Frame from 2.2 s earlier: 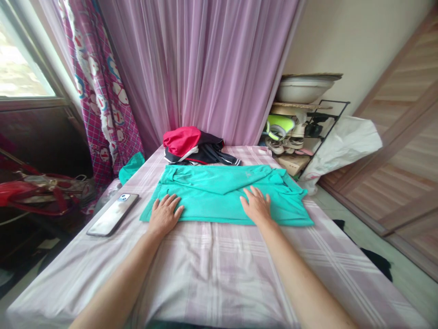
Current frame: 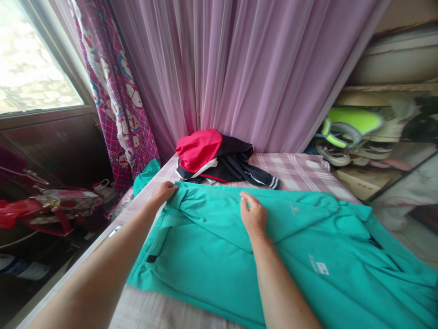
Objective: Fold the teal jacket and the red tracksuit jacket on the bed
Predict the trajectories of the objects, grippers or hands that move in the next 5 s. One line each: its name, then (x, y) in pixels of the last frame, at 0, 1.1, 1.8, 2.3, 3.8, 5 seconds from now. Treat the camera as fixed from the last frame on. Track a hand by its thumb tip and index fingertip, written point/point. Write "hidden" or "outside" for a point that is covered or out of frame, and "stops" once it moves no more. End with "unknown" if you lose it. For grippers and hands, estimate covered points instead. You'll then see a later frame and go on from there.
teal jacket: (274, 242) (283, 256) stops
left hand: (177, 187)/(174, 191) (203, 200)/(198, 187) unknown
right hand: (245, 198)/(238, 193) (236, 203)/(241, 195) (250, 201)/(255, 195) (232, 205)/(235, 196) unknown

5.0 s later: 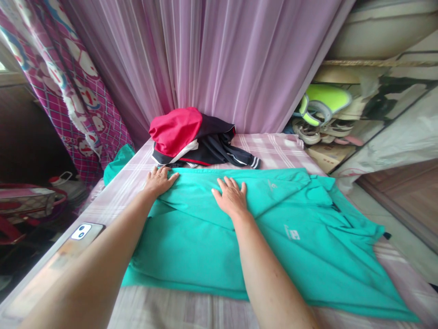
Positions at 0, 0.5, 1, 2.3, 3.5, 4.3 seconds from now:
left hand: (178, 173)/(172, 170) (178, 174)/(172, 167) (198, 195)/(191, 181) (197, 195)/(192, 182) (199, 196)/(197, 204) (193, 196)/(195, 202)
right hand: (215, 189)/(218, 179) (215, 189)/(219, 179) (215, 189)/(218, 179) (215, 188)/(219, 178) (223, 182)/(227, 185) (223, 186)/(227, 196)

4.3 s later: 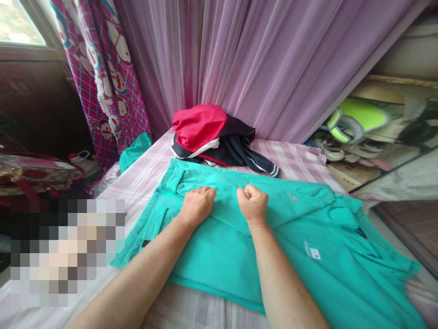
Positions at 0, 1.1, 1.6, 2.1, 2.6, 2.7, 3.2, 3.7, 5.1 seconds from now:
left hand: (210, 195)/(211, 201) (216, 193)/(210, 171) (216, 193)/(209, 172) (215, 192)/(214, 185) (212, 195)/(210, 202) (211, 196)/(210, 202) (210, 194)/(209, 201) (211, 191)/(205, 199) (216, 190)/(203, 198)
right hand: (242, 189)/(247, 200) (228, 189)/(237, 168) (227, 191)/(233, 174) (233, 187)/(232, 179) (235, 189)/(239, 197) (236, 190)/(240, 197) (238, 188)/(245, 195) (259, 179)/(269, 193) (267, 172)/(268, 196)

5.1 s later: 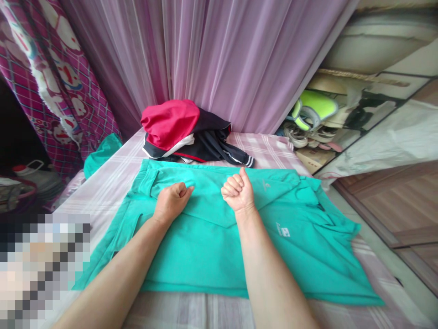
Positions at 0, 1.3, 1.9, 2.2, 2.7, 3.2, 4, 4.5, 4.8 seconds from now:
left hand: (192, 188)/(179, 198) (157, 168)/(158, 189) (163, 168)/(161, 191) (172, 170)/(169, 192) (188, 180)/(186, 201) (193, 185)/(188, 201) (169, 229)/(167, 210) stops
right hand: (239, 165)/(242, 187) (235, 168)/(240, 189) (234, 168)/(239, 189) (231, 169)/(238, 189) (229, 170)/(237, 189) (226, 170)/(233, 187) (193, 193)/(193, 192) (232, 198)/(233, 186) (252, 200)/(252, 193)

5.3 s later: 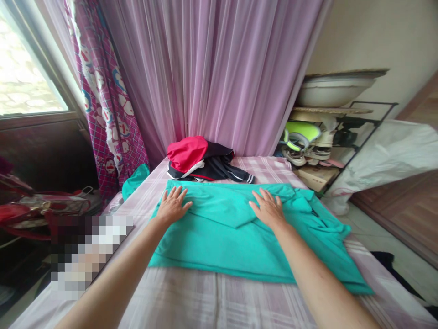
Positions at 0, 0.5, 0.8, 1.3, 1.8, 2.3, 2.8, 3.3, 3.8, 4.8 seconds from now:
teal jacket: (243, 226) (243, 226) (243, 226) (243, 226) (243, 226) (243, 226) (243, 226) (220, 231) (247, 226) (270, 233)
left hand: (190, 204)/(186, 193) (189, 205)/(185, 196) (182, 213)/(181, 205) (174, 222)/(175, 214) (174, 223)/(174, 215) (155, 222)/(153, 217) (154, 231)/(144, 235) (154, 234)/(146, 234) (182, 222)/(182, 215) (256, 232)/(255, 225)
right hand: (253, 202)/(255, 194) (254, 205)/(257, 198) (245, 218)/(244, 210) (248, 218)/(247, 211) (248, 219)/(246, 212) (215, 196)/(211, 195) (175, 186)/(173, 181) (176, 185)/(175, 184) (205, 172)/(204, 172) (236, 188)/(238, 179)

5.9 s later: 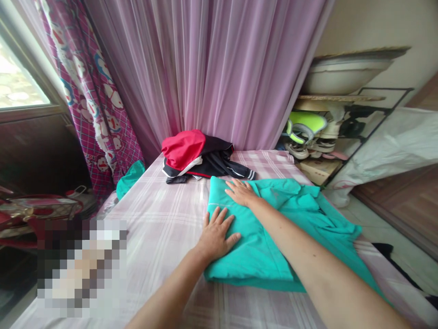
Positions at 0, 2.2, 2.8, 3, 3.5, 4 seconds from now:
teal jacket: (274, 233) (237, 246) (228, 227) (224, 232) (229, 240) (229, 240)
left hand: (239, 235)/(233, 216) (207, 201)/(203, 191) (188, 200)/(182, 199) (186, 207)/(178, 208) (187, 230)/(183, 227) (186, 234)/(185, 217)

